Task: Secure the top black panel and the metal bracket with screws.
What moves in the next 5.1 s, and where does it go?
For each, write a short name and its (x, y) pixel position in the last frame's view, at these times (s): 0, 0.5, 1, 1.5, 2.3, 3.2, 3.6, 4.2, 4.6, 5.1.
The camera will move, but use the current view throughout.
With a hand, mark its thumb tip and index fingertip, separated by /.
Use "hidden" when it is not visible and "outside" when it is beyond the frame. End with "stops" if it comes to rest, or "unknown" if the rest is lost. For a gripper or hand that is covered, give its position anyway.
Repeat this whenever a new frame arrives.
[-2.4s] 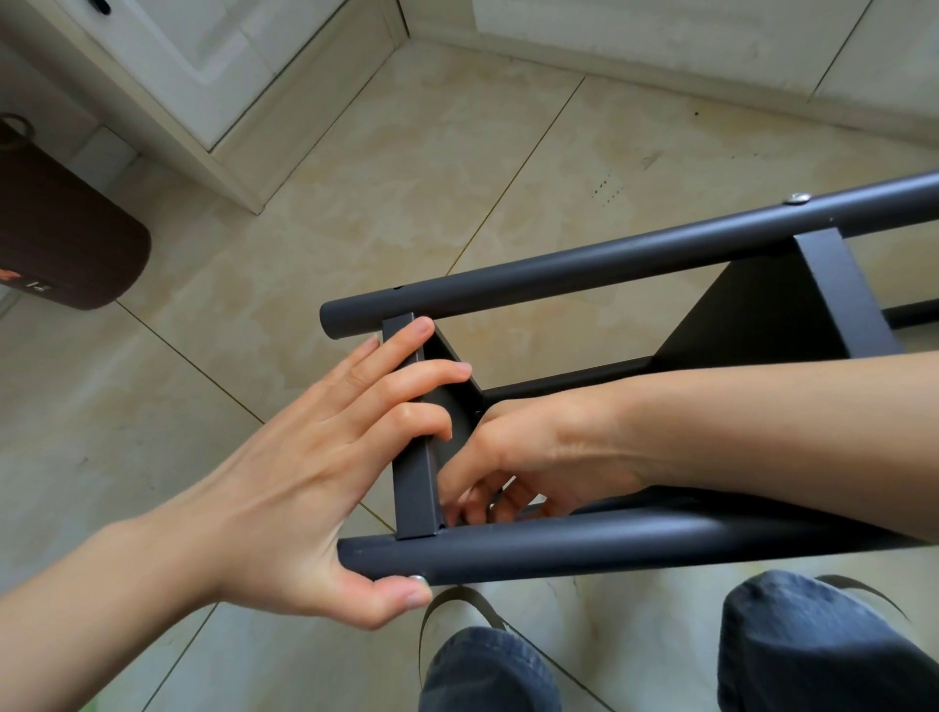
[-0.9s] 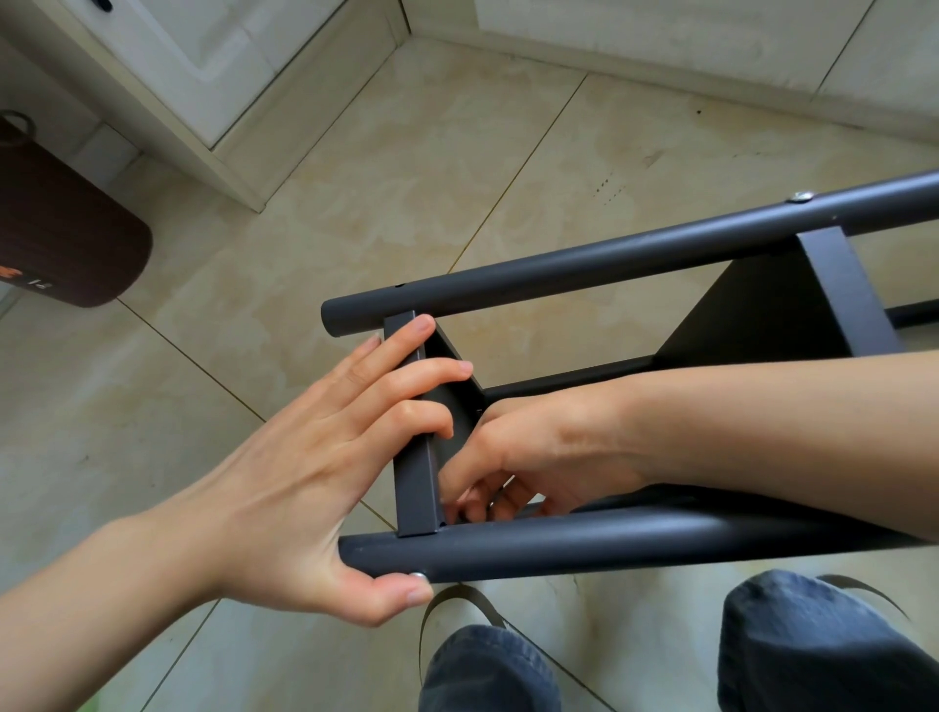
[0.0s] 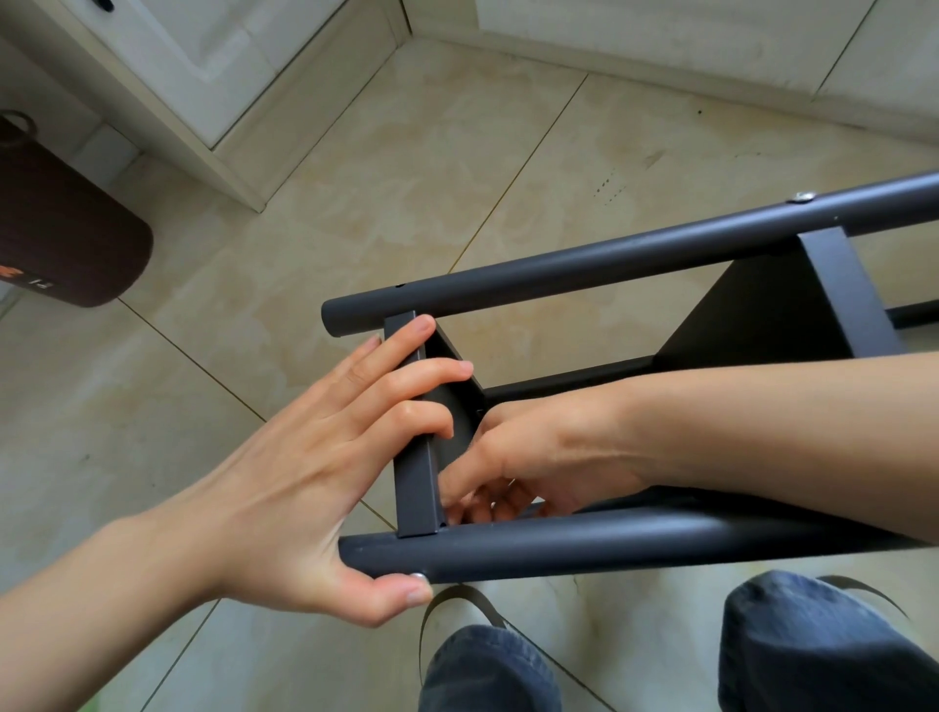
black three-tier shelf rack: (763, 323) (765, 320) (765, 320) (768, 317) (828, 511) (797, 442) (797, 434) hidden hidden hidden
left hand: (434, 579)/(450, 439) (434, 580)/(448, 442) (431, 579)/(448, 445) (431, 578)/(450, 449) (440, 597)/(472, 403) (436, 558)/(400, 553) (433, 552)/(398, 550) unknown
right hand: (430, 508)/(454, 521) (433, 508)/(449, 524) (432, 512)/(472, 528) (434, 503)/(453, 520) (598, 439)/(612, 452) (636, 237)/(611, 232) (646, 225)/(613, 236) unknown

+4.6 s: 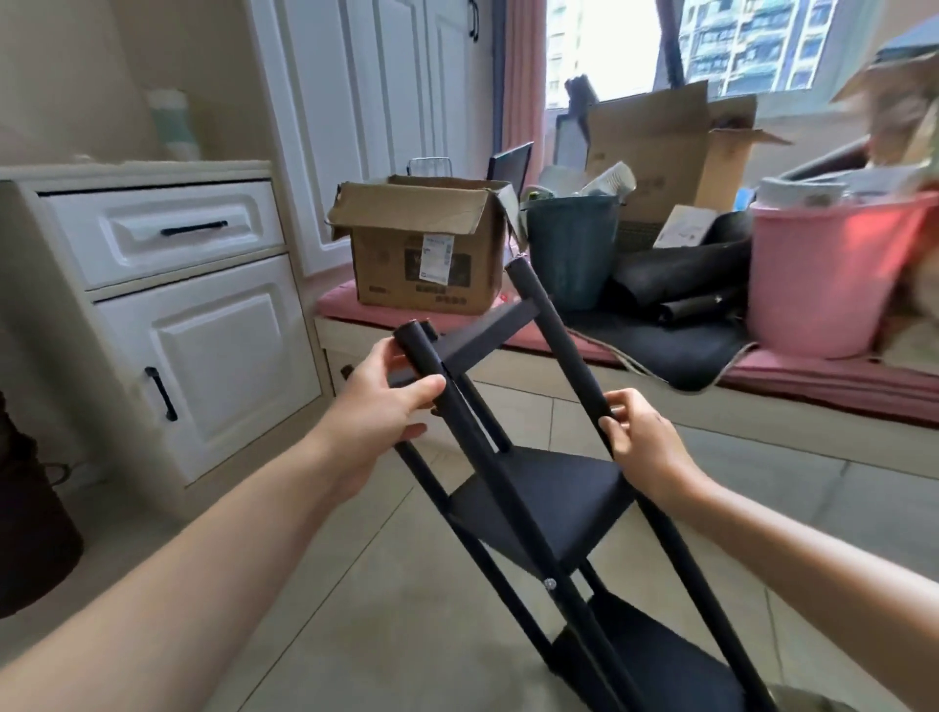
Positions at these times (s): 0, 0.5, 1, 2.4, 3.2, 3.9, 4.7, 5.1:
black three-tier shelf rack: (540, 502) (611, 539) (599, 544) (570, 635) (578, 650) (579, 650) (556, 658) (572, 673)
left hand: (438, 372)/(430, 340) (550, 392)/(522, 345) (520, 387)/(491, 324) (557, 500)/(593, 433) (591, 483)/(615, 449) (588, 497)/(612, 456) (594, 536)/(613, 444) (654, 517)/(631, 483)
right hand: (604, 418)/(598, 405) (694, 484)/(695, 465) (667, 495)/(663, 451) (615, 637)/(612, 607) (620, 583)/(622, 569) (613, 583)/(622, 578) (609, 623)/(586, 574) (659, 588)/(625, 543)

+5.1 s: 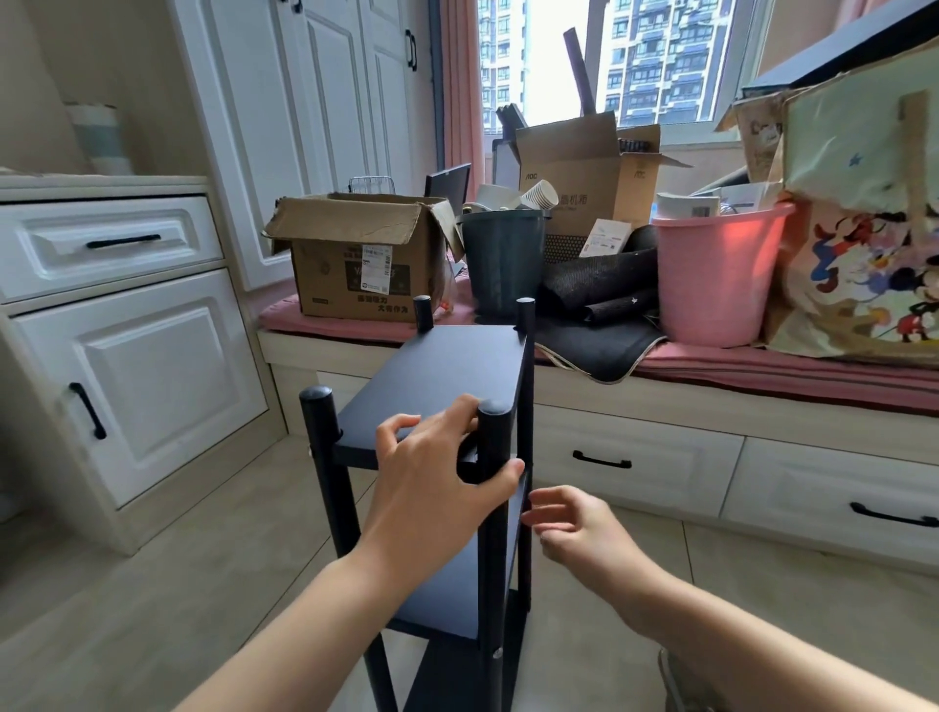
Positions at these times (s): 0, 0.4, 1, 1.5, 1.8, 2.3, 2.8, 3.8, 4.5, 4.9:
black three-tier shelf rack: (452, 587) (464, 559) (431, 552) (427, 543) (431, 549) (436, 550) (434, 541) (426, 544) (462, 531) (458, 535)
left hand: (525, 457)/(502, 428) (467, 499)/(452, 471) (338, 423)/(315, 405) (319, 415)/(287, 389) (384, 407)/(370, 357) (487, 465)/(500, 418) (503, 445)/(515, 405) (516, 456)/(526, 415) (447, 431)/(456, 379) (371, 448)/(349, 343)
right hand: (554, 535)/(527, 500) (552, 499)/(559, 474) (561, 458)/(563, 454) (557, 466)/(557, 442) (553, 479)/(556, 458) (556, 484)/(555, 464) (561, 493)/(557, 471) (551, 485)/(554, 474) (577, 438)/(606, 450) (565, 472)/(577, 470)

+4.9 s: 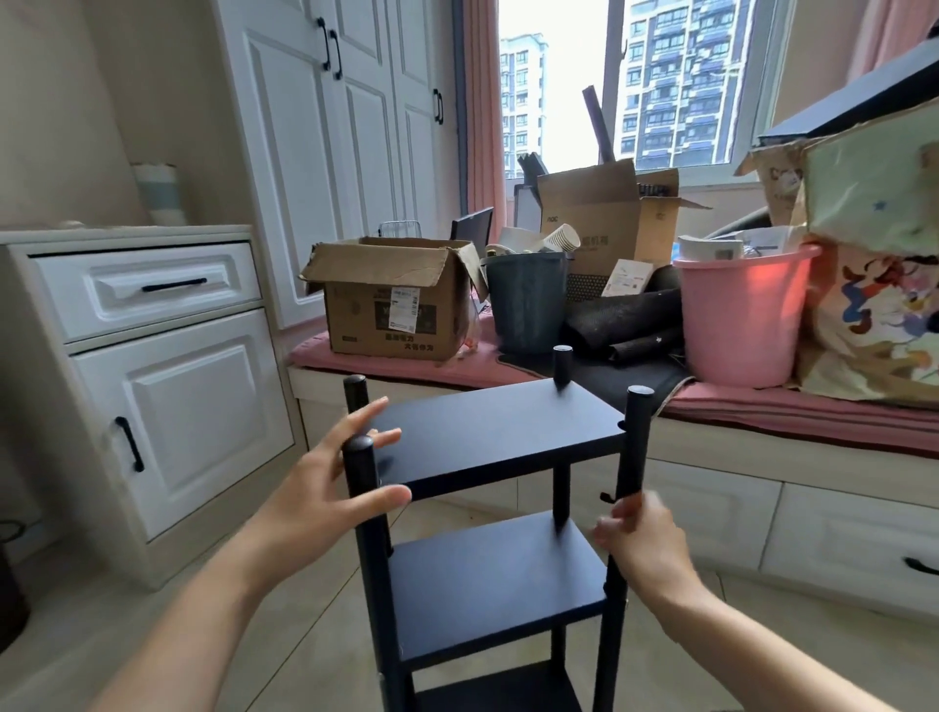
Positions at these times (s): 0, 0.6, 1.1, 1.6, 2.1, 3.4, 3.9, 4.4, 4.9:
black three-tier shelf rack: (491, 584) (532, 562) (605, 572) (674, 619) (720, 620) (714, 605) (744, 608) (701, 621) (687, 563)
long silver screw: hidden hidden hidden hidden hidden hidden hidden (750, 698) (821, 521)
left hand: (410, 493)/(389, 389) (513, 514)/(476, 431) (644, 554)/(599, 466) (753, 544)/(663, 472) (783, 513)/(696, 469) (713, 537)/(636, 477) (753, 528)/(689, 489) (736, 550)/(702, 474) (753, 516)/(753, 586)
right hand: (597, 519)/(610, 518) (443, 617)/(459, 561) (589, 607)/(573, 585) (705, 612)/(682, 573) (802, 681)/(798, 676) outside outside (753, 699)/(758, 698) (829, 536)/(838, 539)

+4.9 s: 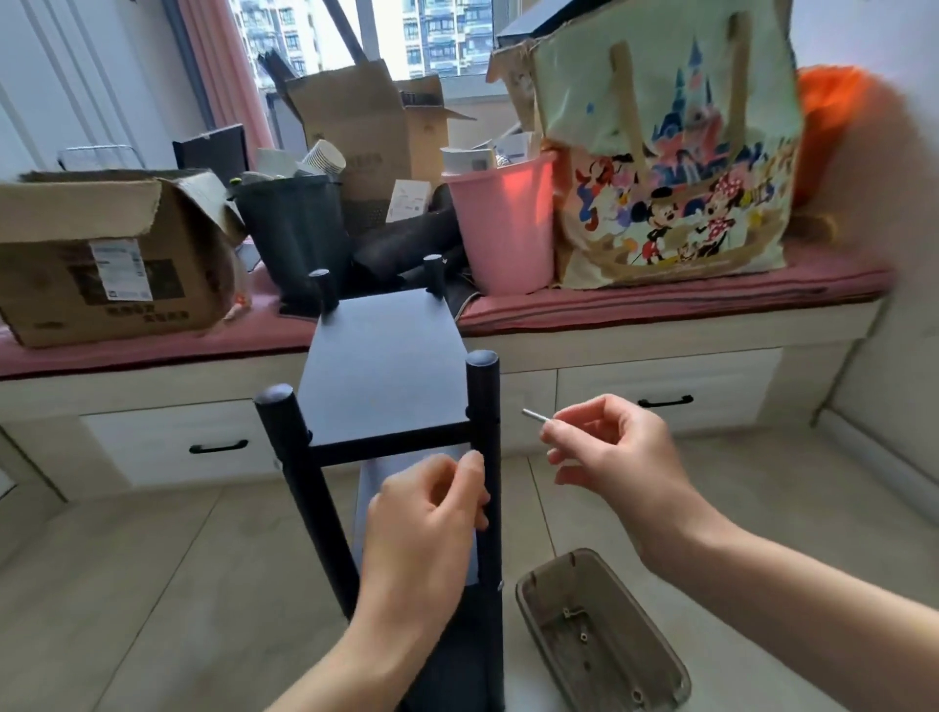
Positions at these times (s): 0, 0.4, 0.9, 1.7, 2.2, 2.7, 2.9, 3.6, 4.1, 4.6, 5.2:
black three-tier shelf rack: (418, 506) (426, 524) (432, 529) (426, 538) (427, 539) (415, 543) (406, 545) (426, 537) (427, 537) (425, 539) (419, 540)
long silver screw: (538, 417) (516, 437) (518, 433) (507, 430) (499, 431) stops
left hand: (472, 437)/(479, 504) (448, 410)/(458, 406) (455, 430)/(463, 418) (450, 434)/(458, 412) (447, 432)/(459, 411) (457, 437)/(478, 421) stops
right hand: (545, 428)/(552, 429) (525, 455)/(532, 452) (530, 448)/(537, 445) (510, 443)/(519, 438) (495, 441)/(504, 437) (495, 441)/(505, 437) (492, 444)/(502, 438) (485, 437)/(502, 427) (511, 435)/(509, 436) (500, 434)/(503, 435) (490, 437)/(511, 438)

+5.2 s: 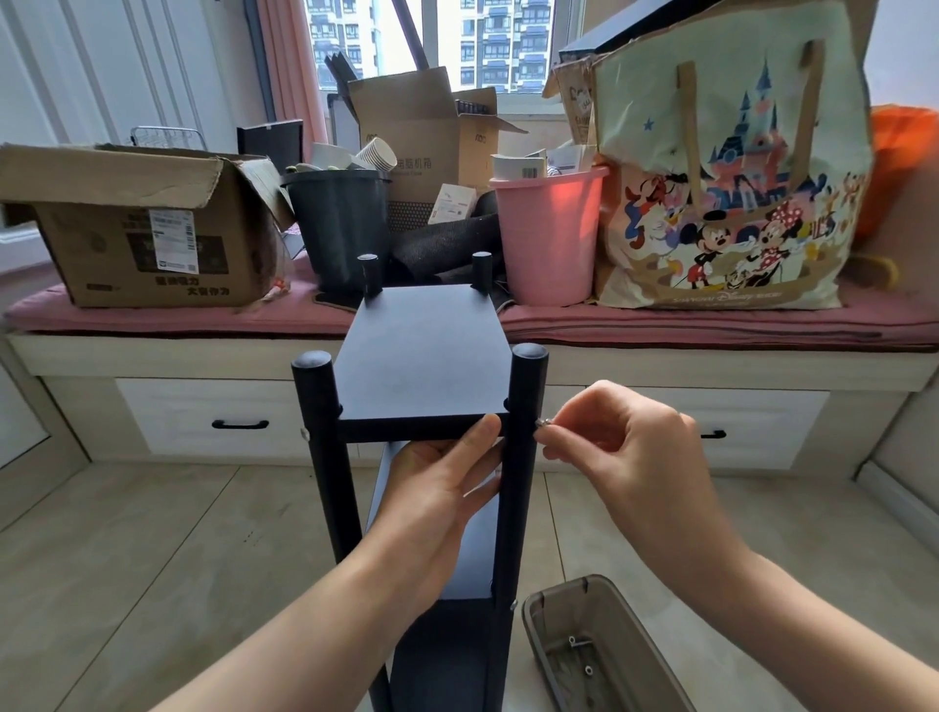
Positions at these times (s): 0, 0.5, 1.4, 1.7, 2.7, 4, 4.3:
black three-tier shelf rack: (445, 529) (443, 532) (441, 536) (436, 534) (423, 546) (425, 556) (437, 556)
long silver screw: (541, 421) (539, 423) (537, 422) (535, 427) (511, 430) (510, 432) hidden
left hand: (496, 422)/(515, 413) (496, 423)/(514, 415) (495, 420)/(512, 411) (493, 422)/(508, 417) (475, 495)/(475, 455) (513, 436)/(474, 373) (510, 432)/(464, 394)
right hand: (531, 430)/(553, 433) (531, 431)/(542, 428) (521, 424)/(534, 424) (528, 435)/(533, 428) (501, 437)/(503, 431) (510, 451)/(507, 449) (532, 483)/(511, 452)

